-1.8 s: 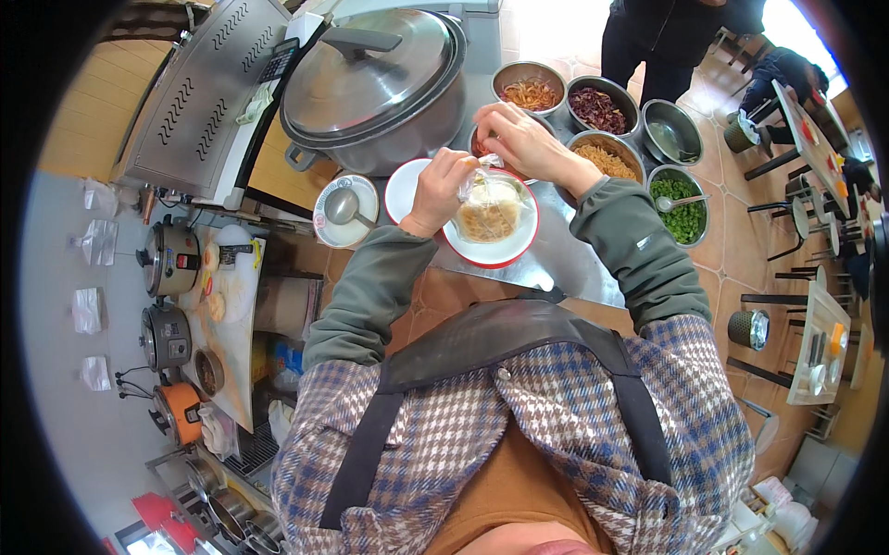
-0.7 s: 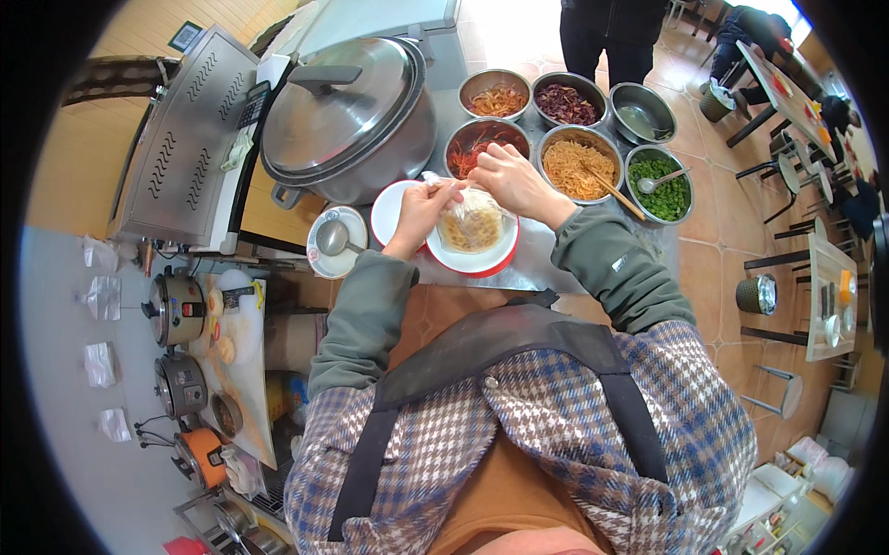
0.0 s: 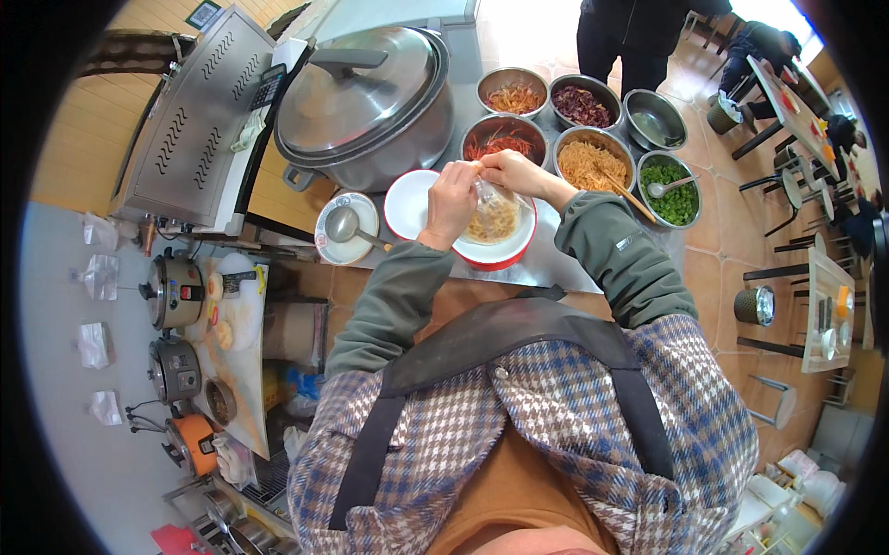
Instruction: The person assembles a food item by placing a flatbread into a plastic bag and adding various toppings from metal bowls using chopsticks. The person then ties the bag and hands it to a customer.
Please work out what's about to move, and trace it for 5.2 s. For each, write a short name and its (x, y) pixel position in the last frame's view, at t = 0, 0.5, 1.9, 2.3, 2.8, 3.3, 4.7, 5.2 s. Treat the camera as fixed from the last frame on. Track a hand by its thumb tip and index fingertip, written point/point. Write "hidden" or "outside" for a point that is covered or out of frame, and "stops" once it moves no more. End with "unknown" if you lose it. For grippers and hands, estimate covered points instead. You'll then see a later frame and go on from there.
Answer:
filled flatbread in a knotted plastic bag: (490, 215) (488, 216) hidden hidden hidden hidden (547, 237) (547, 237)
nearly empty steel bowl: (654, 121) (654, 121) (706, 431) outside outside stops
steel bowl of yellow shredded potato: hidden hidden outside outside outside outside (670, 113) (654, 124)
left hand: (477, 179)/(476, 172) (456, 202)/(450, 201) (587, 244)/(602, 233) (635, 345)/(648, 352) (646, 468)/(652, 474) (650, 450)/(653, 455) (448, 421)/(449, 421) (483, 430)/(486, 429)
right hand: (482, 175)/(476, 176) (492, 183)/(489, 178) (687, 461)/(685, 454) outside outside outside (688, 137)/(682, 135) (685, 129)/(687, 131)

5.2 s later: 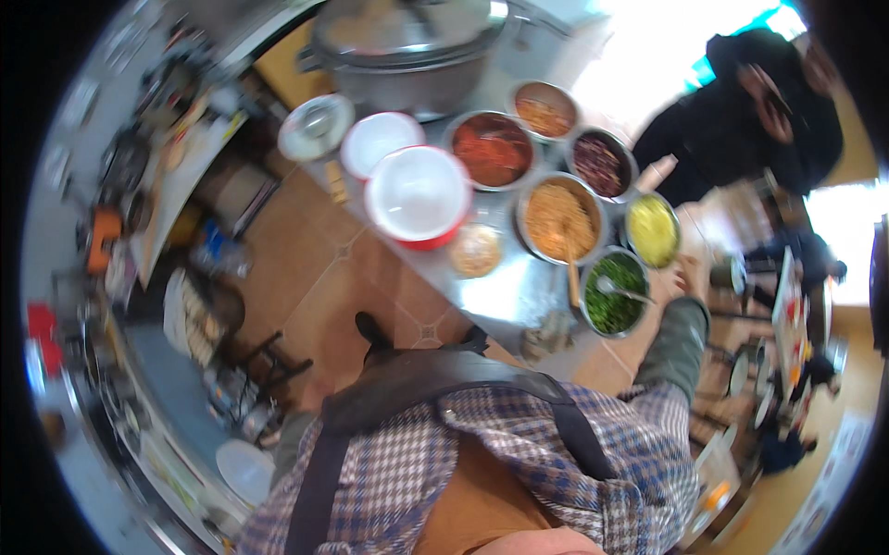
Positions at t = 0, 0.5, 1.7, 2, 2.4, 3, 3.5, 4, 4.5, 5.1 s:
clear plastic bag: hidden hidden hidden (93, 94) (150, 128) (161, 153) (173, 158) (173, 145) (159, 159) (164, 178)
left hand: (322, 377)/(325, 379) (260, 282)/(264, 289) unknown
right hand: (678, 256)/(679, 259) (353, 218)/(350, 210) (195, 151)/(200, 148) (188, 148)/(192, 147) (173, 106)/(165, 124) (182, 120)/(175, 140) (182, 141)/(184, 146) (173, 139)/(173, 147) (173, 130)/(172, 136) (191, 161)/(206, 146)

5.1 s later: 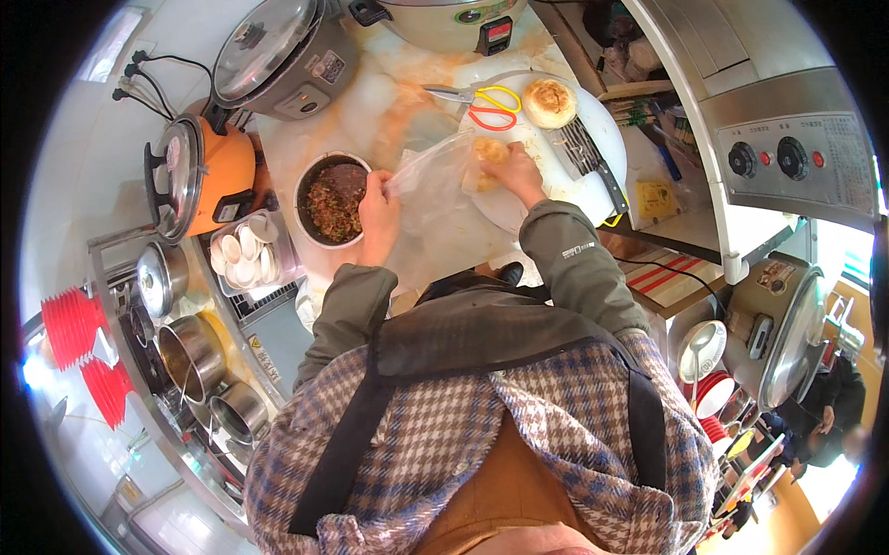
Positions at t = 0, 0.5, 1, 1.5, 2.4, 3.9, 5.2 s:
clear plastic bag: (433, 180) (499, 175) (512, 178) (583, 235) (619, 487) (669, 520) (694, 471)
round split flatbread: (485, 164) (565, 201) (515, 171) (585, 217) (630, 488) (673, 524) (700, 470)
left hand: (394, 184)/(389, 178) (452, 166)/(447, 156) (488, 215)/(490, 195) (558, 208)/(614, 193) (609, 480)/(652, 480) (667, 528)/(676, 516) (691, 483)/(707, 452)
right hand: (481, 163)/(511, 150) (579, 195)/(573, 183) (520, 178)/(519, 170) (598, 231)/(594, 213) (620, 488)/(631, 487) (677, 520)/(677, 517) (712, 457)/(715, 453)

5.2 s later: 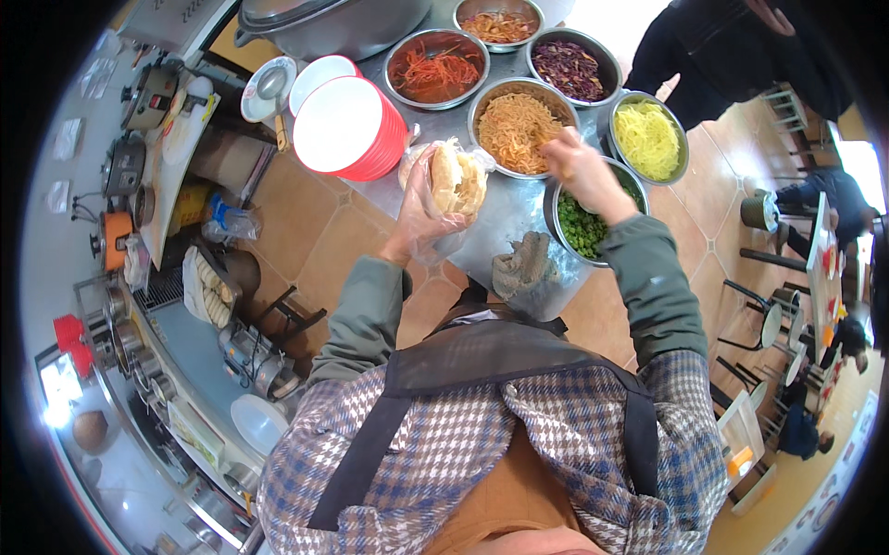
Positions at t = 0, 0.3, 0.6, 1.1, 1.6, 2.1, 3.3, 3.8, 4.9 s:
clear plastic bag: (444, 194) (453, 189) (467, 189) (451, 165) (442, 161) (440, 151) (451, 78) (453, 63) (501, 75)
round split flatbread: (456, 182) (463, 174) (471, 167) (454, 149) (444, 147) (442, 137) (451, 66) (453, 48) (508, 62)
pair of wooden chopsticks: (558, 155) (592, 157) (587, 158) (568, 96) (465, 39) (458, 53) (548, 17) (544, 19) (588, 66)
left hand: (466, 223)/(437, 145) (482, 207)/(437, 140) (485, 198)/(437, 135) (473, 175)/(415, 128) (461, 168)/(406, 131) (458, 159)/(406, 122) (482, 86)/(417, 54) (477, 62)/(423, 38) (527, 89)/(473, 35)
right hand: (550, 170)/(548, 159) (630, 137)/(616, 138) (616, 135)/(604, 140) (601, 71)/(574, 76) (466, 22)/(467, 30) (470, 32)/(470, 40) (549, 2)/(550, 7) (563, 9)/(558, 14) (604, 48)/(601, 55)

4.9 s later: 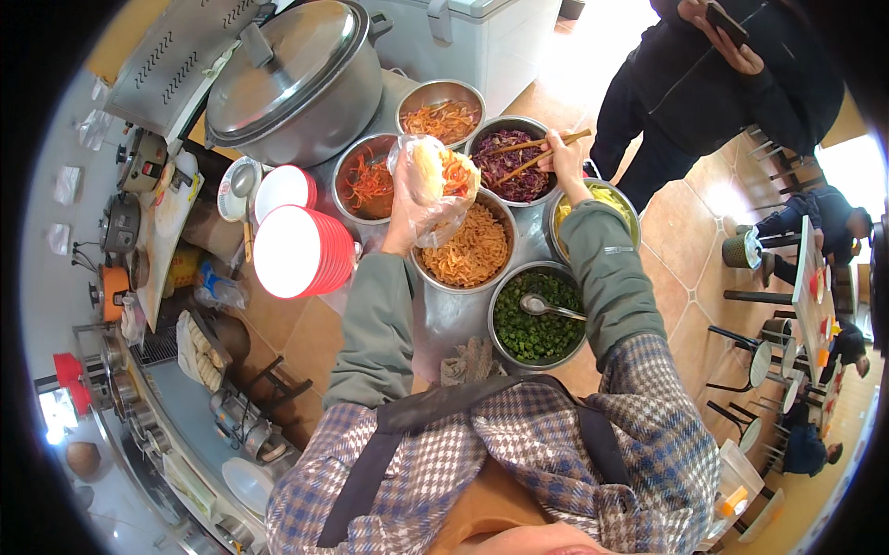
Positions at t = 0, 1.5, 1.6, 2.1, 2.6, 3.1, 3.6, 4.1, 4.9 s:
clear plastic bag: (435, 189) (411, 293) (411, 292) (445, 286) (464, 333) (475, 338) (552, 275) (581, 259) (454, 346)
round split flatbread: (442, 173) (415, 281) (416, 280) (450, 272) (473, 320) (482, 325) (563, 265) (589, 249) (460, 334)
pair of wooden chopsticks: (535, 153) (542, 215) (546, 214) (507, 271) (657, 297) (658, 238) (667, 250) (660, 255) (610, 315)
left hand: (459, 203)/(409, 145) (424, 312)/(376, 253) (425, 313)/(380, 252) (446, 317)/(414, 236) (471, 353)/(448, 280) (483, 360)/(461, 279) (554, 295)/(543, 219) (582, 275)/(585, 210) (451, 368)/(451, 287)
right hand: (550, 131)/(548, 138) (549, 195)/(548, 201) (559, 194)/(558, 202) (506, 249)/(510, 256) (682, 282)/(673, 286) (674, 228)/(666, 232) (688, 246)/(681, 251) (661, 241)/(656, 246) (582, 307)/(581, 302)

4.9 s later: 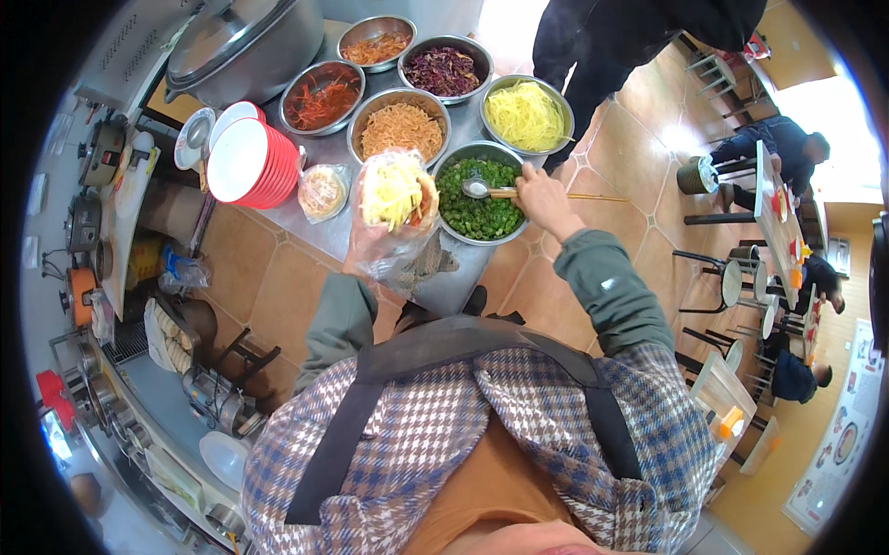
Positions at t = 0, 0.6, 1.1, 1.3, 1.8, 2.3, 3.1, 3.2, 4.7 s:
clear plastic bag: (393, 210) (362, 233) (386, 223) (416, 208) (437, 202) (411, 210) (331, 193) (330, 192) (181, 191)
round split flatbread: (397, 196) (362, 219) (388, 210) (422, 192) (445, 186) (412, 196) (336, 184) (335, 183) (202, 175)
pair of wooden chopsticks: (556, 194) (510, 195) (537, 176) (562, 168) (561, 246) (555, 229) (489, 234) (488, 230) hidden
metal spoon: (486, 190) (497, 182) (499, 185) (498, 169) (480, 160) (502, 190) (481, 195) (481, 195) hidden
left hand: (390, 223)/(387, 160) (358, 255)/(347, 193) (381, 244)/(366, 176) (416, 221)/(403, 156) (451, 211)/(455, 133) (380, 224)/(415, 143) (301, 227)/(334, 164) (299, 227)/(332, 163) (192, 208)/(211, 155)
right hand: (525, 188)/(524, 185) (519, 200)/(523, 198) (522, 187)/(524, 193) (534, 178)/(529, 179) (528, 219)/(518, 191) (525, 210)/(524, 200) (496, 254)/(482, 237) (496, 252)/(481, 235) (168, 213)/(149, 211)

